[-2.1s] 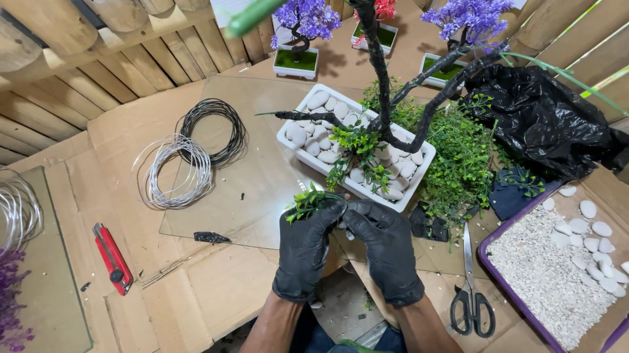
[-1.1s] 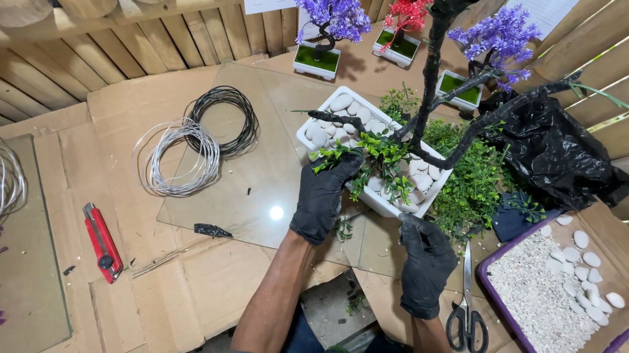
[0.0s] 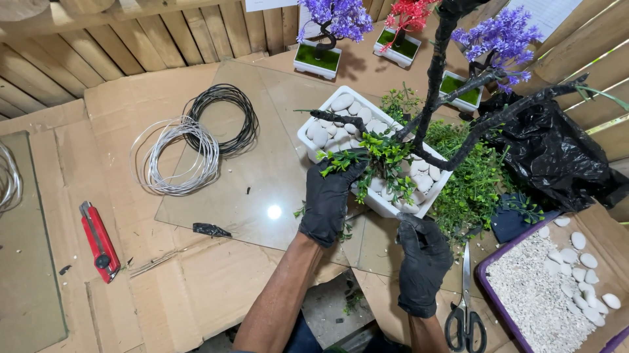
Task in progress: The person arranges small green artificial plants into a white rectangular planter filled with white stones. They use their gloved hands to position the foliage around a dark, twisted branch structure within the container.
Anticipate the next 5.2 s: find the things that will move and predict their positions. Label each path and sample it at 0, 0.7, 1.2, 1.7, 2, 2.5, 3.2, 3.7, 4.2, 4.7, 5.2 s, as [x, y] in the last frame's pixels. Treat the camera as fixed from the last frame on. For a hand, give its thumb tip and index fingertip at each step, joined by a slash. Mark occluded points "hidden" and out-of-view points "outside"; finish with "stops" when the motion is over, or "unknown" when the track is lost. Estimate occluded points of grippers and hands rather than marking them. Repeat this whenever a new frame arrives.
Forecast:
bright yellow-green leafy sprig: [339, 161] [343, 161] [347, 163] [347, 162] [346, 160] [349, 161] [350, 165] [348, 170] stops
left hand: [365, 162]/[351, 141] [366, 164]/[360, 150] [370, 159]/[361, 149] [358, 155]/[356, 146] [366, 162]/[360, 152] [371, 154]/[365, 152] [369, 159]/[362, 150] [345, 179]/[334, 166] [319, 231]/[319, 214] [323, 234]/[325, 218] [321, 235]/[325, 219]
right hand: [406, 226]/[408, 217] [406, 227]/[409, 219] [389, 186]/[395, 178] [381, 176]/[387, 168] [382, 175]/[383, 167] [383, 176]/[385, 164] [384, 173]/[385, 166] [418, 209]/[424, 201] [399, 249]/[394, 246] [349, 248]/[362, 229] [340, 238]/[346, 229]

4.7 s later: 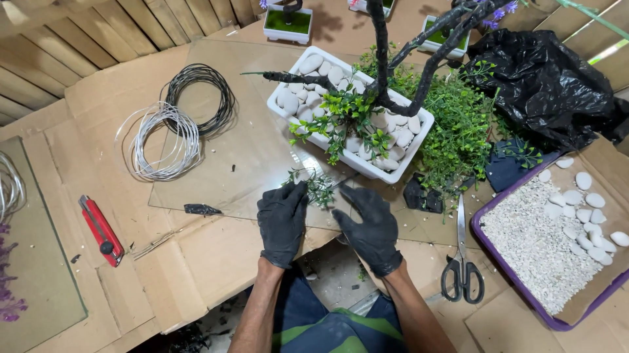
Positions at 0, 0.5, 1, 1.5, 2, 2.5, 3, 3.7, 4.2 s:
dark green leafy sprig: [319, 189] [317, 197] [376, 194] [373, 206] [355, 193] [363, 190] [380, 143] [369, 135] [372, 137]
left hand: [304, 199]/[305, 184] [303, 201]/[304, 185] [297, 207]/[294, 191] [342, 217]/[345, 198] [335, 206]/[341, 191] [340, 205]/[347, 192] [327, 160]/[329, 154] [342, 137]/[323, 129] [347, 131]/[325, 119]
right hand: [331, 211]/[341, 189] [321, 202]/[325, 191] [381, 199]/[393, 199] [374, 217]/[383, 209] [369, 219]/[407, 173] [361, 208]/[369, 187] [369, 159]/[383, 144] [362, 123]/[374, 121] [361, 128]/[373, 124]

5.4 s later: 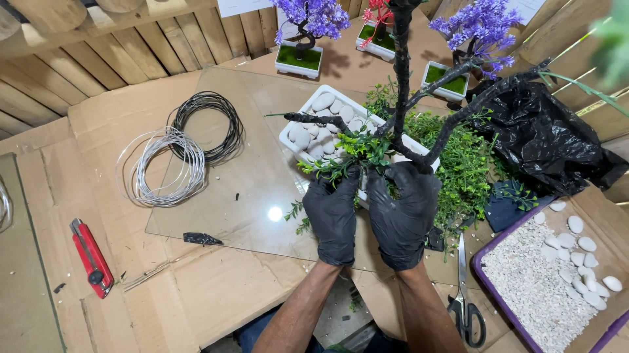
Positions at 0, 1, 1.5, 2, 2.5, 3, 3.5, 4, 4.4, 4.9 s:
dark green leafy sprig: [391, 184] [389, 183] [387, 180] [379, 174] [376, 168] [375, 168] [374, 168] [370, 167] stops
right hand: [376, 170]/[384, 173] [376, 172]/[385, 171] [373, 168]/[381, 168] [371, 168]/[379, 164] [366, 160]/[378, 148] [367, 164]/[379, 145] [369, 164]/[378, 146] [367, 169]/[376, 149] [366, 166]/[378, 145] [369, 168]/[380, 144]

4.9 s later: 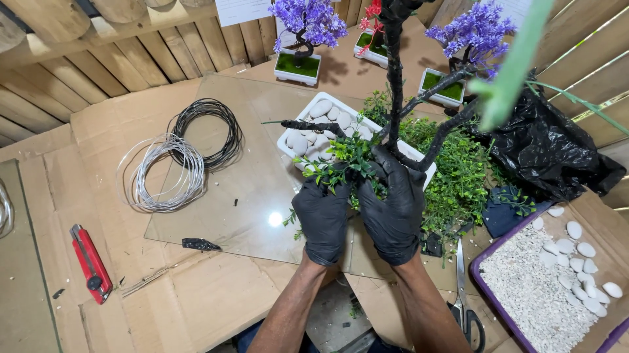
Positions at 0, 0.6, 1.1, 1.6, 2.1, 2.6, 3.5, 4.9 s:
bright yellow-green leafy sprig: [318, 171] [327, 163] [326, 163] [323, 158] [324, 164] stops
left hand: [348, 171]/[340, 171] [351, 169]/[344, 169] [350, 165]/[342, 166] [357, 167]/[345, 167] [349, 168]/[342, 168] [336, 185]/[327, 182] [350, 170]/[340, 170] [345, 169]/[337, 167]

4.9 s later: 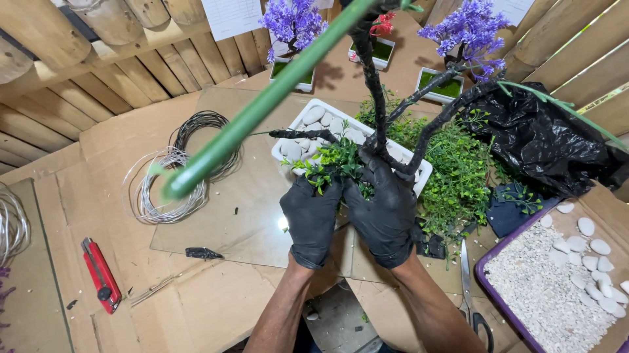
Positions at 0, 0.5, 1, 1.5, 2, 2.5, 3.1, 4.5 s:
bright yellow-green leafy sprig: [314, 172] [314, 171] [315, 170] [315, 172] [306, 181] [308, 188] [308, 188] [314, 176]
dark green leafy sprig: [358, 177] [358, 176] [353, 170] [355, 171] [357, 181] [349, 188] [349, 188] [355, 177]
left hand: [336, 173]/[327, 171] [338, 169]/[328, 168] [338, 170]/[331, 172] [338, 173]/[333, 174] [328, 192]/[322, 189] [320, 203]/[316, 197] [320, 209]/[318, 204] [342, 170]/[325, 164]
right hand: [349, 180]/[359, 150] [344, 174]/[361, 154] [348, 176]/[358, 169] [348, 175]/[361, 167] [355, 184]/[382, 157] [355, 197]/[378, 175] [363, 186]/[379, 168] [351, 177]/[369, 154]

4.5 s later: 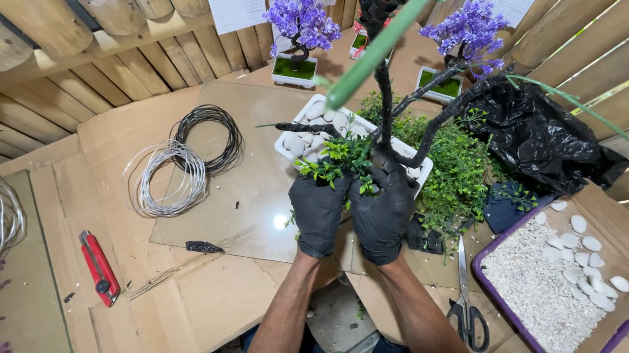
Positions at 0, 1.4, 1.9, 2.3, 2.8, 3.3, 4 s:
bright yellow-green leafy sprig: [318, 170] [322, 170] [315, 186] stops
dark green leafy sprig: [359, 172] [360, 170] [358, 187] stops
left hand: [347, 164]/[329, 159] [346, 171]/[335, 158] [327, 211]/[319, 197] [346, 235]/[335, 202] [324, 228]/[315, 204] [317, 192]/[311, 166] [319, 193]/[308, 163]
right hand: [355, 171]/[373, 148] [351, 174]/[366, 161] [394, 221]/[424, 203] [405, 263]/[414, 251] [393, 264]/[395, 258] stops

